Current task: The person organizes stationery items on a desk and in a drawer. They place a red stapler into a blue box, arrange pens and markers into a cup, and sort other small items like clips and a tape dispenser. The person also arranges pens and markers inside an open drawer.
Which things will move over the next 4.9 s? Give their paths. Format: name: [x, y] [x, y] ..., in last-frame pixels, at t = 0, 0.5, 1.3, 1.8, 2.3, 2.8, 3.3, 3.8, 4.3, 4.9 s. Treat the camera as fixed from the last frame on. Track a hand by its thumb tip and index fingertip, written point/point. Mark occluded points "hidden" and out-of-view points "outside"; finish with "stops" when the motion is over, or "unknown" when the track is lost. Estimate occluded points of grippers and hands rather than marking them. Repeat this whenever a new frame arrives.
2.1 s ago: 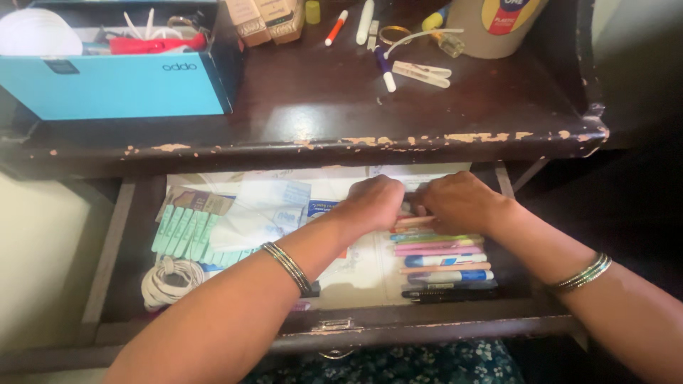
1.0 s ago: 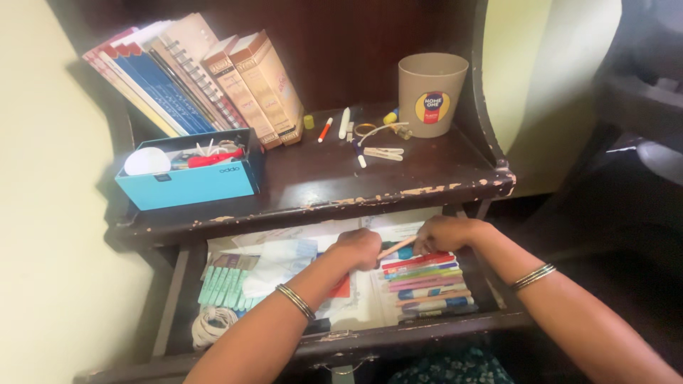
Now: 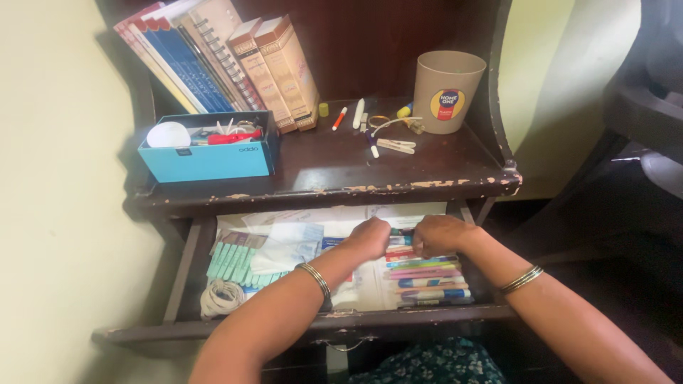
yellow-green pen: [420, 268] hidden hidden [410, 230] [408, 245] [408, 251] stops
left hand: [384, 242]/[381, 240] [375, 247]/[388, 246] [375, 247]/[389, 245] [395, 254]/[393, 242] [388, 244]/[385, 236] [386, 235]/[385, 235] [381, 237]/[380, 234] [381, 255]/[379, 238] [412, 240]/[414, 241] [334, 136]/[338, 122]
right hand: [425, 255]/[420, 254] [424, 264]/[423, 262] [424, 274]/[422, 267] [410, 235]/[411, 230] [431, 242]/[426, 238] [423, 231]/[423, 231] [418, 230]/[420, 231] [431, 250]/[424, 225] [424, 244]/[424, 230] [402, 147]/[401, 126]

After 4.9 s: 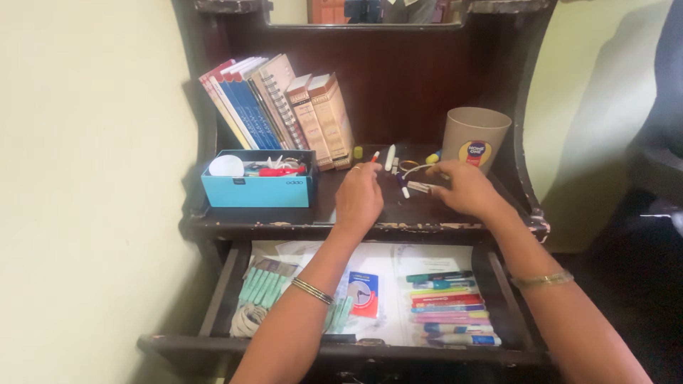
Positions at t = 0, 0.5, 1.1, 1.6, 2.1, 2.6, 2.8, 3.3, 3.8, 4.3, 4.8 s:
beige clothespin: [420, 188] [396, 180] hidden hidden hidden hidden hidden hidden hidden hidden hidden
thin white cable tie: [416, 169] [415, 170] [414, 171] [440, 167] [401, 172] [310, 142] [302, 151] hidden hidden hidden hidden
small golden bottle: hidden hidden hidden hidden hidden [443, 171] [443, 172] [426, 170] [406, 169] hidden hidden
left hand: [373, 179]/[378, 167] [386, 183]/[390, 165] [304, 155]/[309, 146] [330, 161]/[328, 153] [387, 187]/[396, 179] [304, 151]/[307, 141] [296, 157]/[293, 150] [314, 161]/[300, 162] [403, 191]/[408, 177] [324, 156]/[329, 145] [278, 153]/[273, 139]
right hand: [433, 192]/[433, 174] [406, 184]/[403, 171] [433, 181]/[430, 169] [405, 188]/[408, 180] [409, 181]/[411, 175] [450, 170]/[444, 160] [469, 174]/[458, 161] [441, 183]/[442, 173] [415, 183]/[418, 172] [419, 175]/[424, 161] [420, 189]/[419, 180]

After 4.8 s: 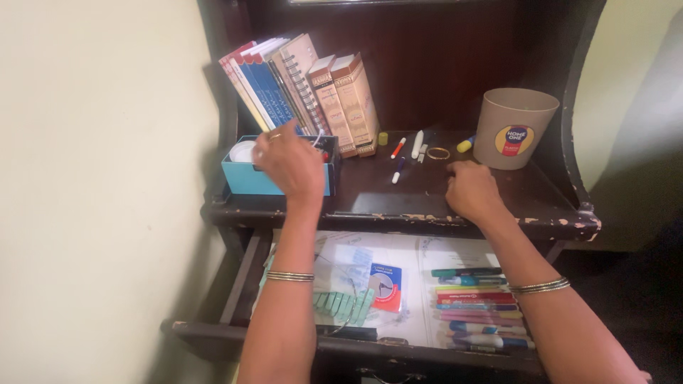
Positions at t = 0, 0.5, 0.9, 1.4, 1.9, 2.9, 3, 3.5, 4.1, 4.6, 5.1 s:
blue and yellow glue stick: [466, 145] [466, 145] [466, 145] [447, 155] [429, 164] [440, 185] [449, 184] [463, 175] [482, 164] stops
thin golden ring: [438, 154] [438, 154] [438, 154] hidden hidden [432, 163] [435, 163] [435, 163] [430, 172] [425, 179] [421, 181]
left hand: [300, 139]/[295, 124] [375, 170]/[375, 163] [376, 166]/[368, 147] [380, 165]/[377, 158] [380, 169]/[377, 157] [393, 178]/[393, 168] [390, 178]/[393, 172] [396, 179]/[399, 164] [396, 182]/[402, 178] [390, 157]/[391, 149] [317, 139]/[313, 121]
right hand: [449, 179]/[449, 169] [415, 156]/[411, 146] [381, 143]/[385, 132] [432, 138]/[444, 131] [420, 125]/[426, 126] [428, 192]/[427, 180] [433, 187]/[430, 179] [462, 179]/[443, 168] [434, 169]/[431, 151] [431, 175]/[425, 172] [426, 188]/[422, 178]

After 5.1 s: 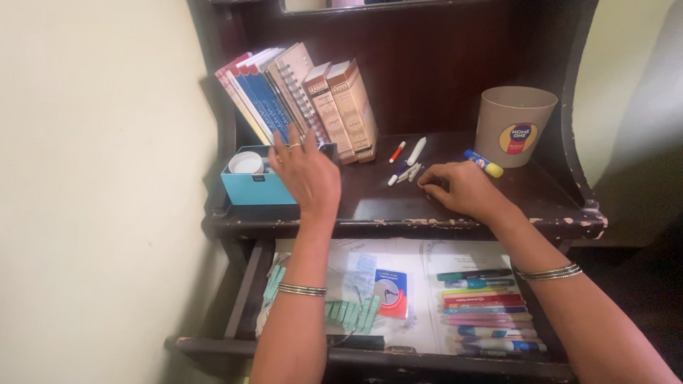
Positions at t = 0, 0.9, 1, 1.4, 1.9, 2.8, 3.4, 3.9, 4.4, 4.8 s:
thin golden ring: [421, 184] [413, 188] [413, 190] [408, 190] [414, 188] hidden hidden hidden hidden hidden
beige clothespin: [409, 173] [409, 173] [409, 173] [409, 173] [409, 173] [409, 173] [409, 173] [413, 179] [415, 163] [425, 168]
left hand: [314, 147]/[309, 129] [393, 187]/[406, 180] [393, 186]/[403, 182] [349, 144]/[351, 141] [306, 141]/[304, 130] [318, 146]/[325, 129] [301, 156]/[303, 143] [320, 151]/[299, 148] [398, 167]/[399, 159] [423, 184]/[423, 162]
right hand: [426, 190]/[422, 181] [427, 197]/[422, 193] [427, 197]/[421, 195] [421, 197]/[415, 185] [423, 191]/[424, 189] [426, 172]/[425, 162] [433, 171]/[430, 151] [425, 185]/[414, 169] [432, 165]/[432, 161] [438, 160]/[435, 156]

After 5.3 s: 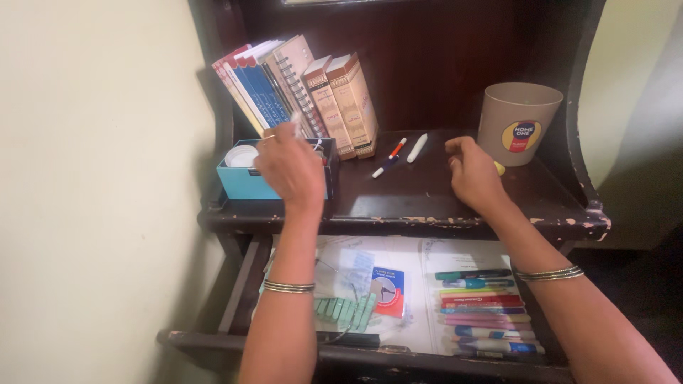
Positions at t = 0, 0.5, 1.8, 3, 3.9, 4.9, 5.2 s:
blue and yellow glue stick: [498, 167] [498, 167] [498, 167] [498, 167] [498, 167] [498, 167] [474, 159]
dark blue sketch pen with white cap: [385, 166] hidden [552, 103] hidden hidden hidden hidden
orange sketch pen with white cap: [397, 148] [397, 148] [397, 148] [397, 148] [386, 163] hidden hidden
left hand: [302, 139]/[293, 128] [396, 178]/[394, 161] [413, 185]/[415, 181] [378, 173]/[374, 152] [376, 168]/[368, 151] [379, 173]/[380, 165] [381, 174]/[383, 168]
right hand: [453, 158]/[453, 145] [441, 166]/[439, 148] [565, 103]/[578, 98] [410, 163]/[426, 157] [391, 161]/[399, 155] [506, 105]/[507, 103] [477, 166]/[494, 157]

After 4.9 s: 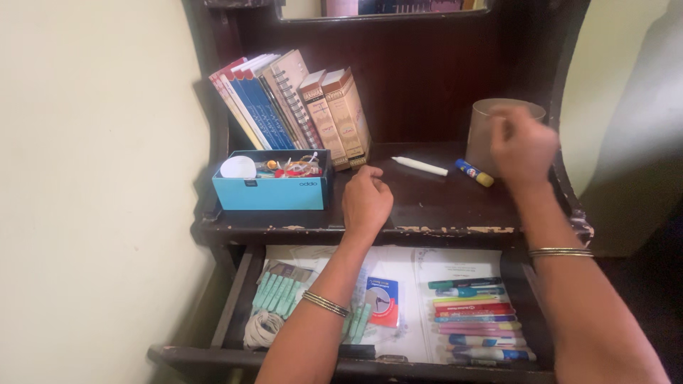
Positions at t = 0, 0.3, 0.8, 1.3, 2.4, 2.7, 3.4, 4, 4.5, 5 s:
blue and yellow glue stick: [475, 173] [468, 168] [447, 131] hidden hidden hidden hidden hidden hidden hidden
thick white pen: [420, 166] [420, 166] [420, 166] [420, 166] [477, 106] [533, 98] hidden hidden hidden hidden
left hand: [377, 181]/[377, 173] [379, 182]/[380, 176] [396, 187]/[394, 165] [397, 188]/[399, 180] [396, 191]/[399, 182] [396, 192]/[399, 183] [378, 185]/[376, 170] [380, 159]/[360, 154] [401, 203]/[383, 193] [412, 340]/[397, 312]
right hand: [498, 118]/[499, 116] [469, 175]/[486, 167] [455, 134]/[457, 129] [511, 122]/[505, 110] [471, 115]/[498, 73] [536, 104]/[572, 65] [474, 121]/[473, 118] [370, 222]/[362, 208] [472, 214]/[486, 191] [483, 360]/[481, 351]

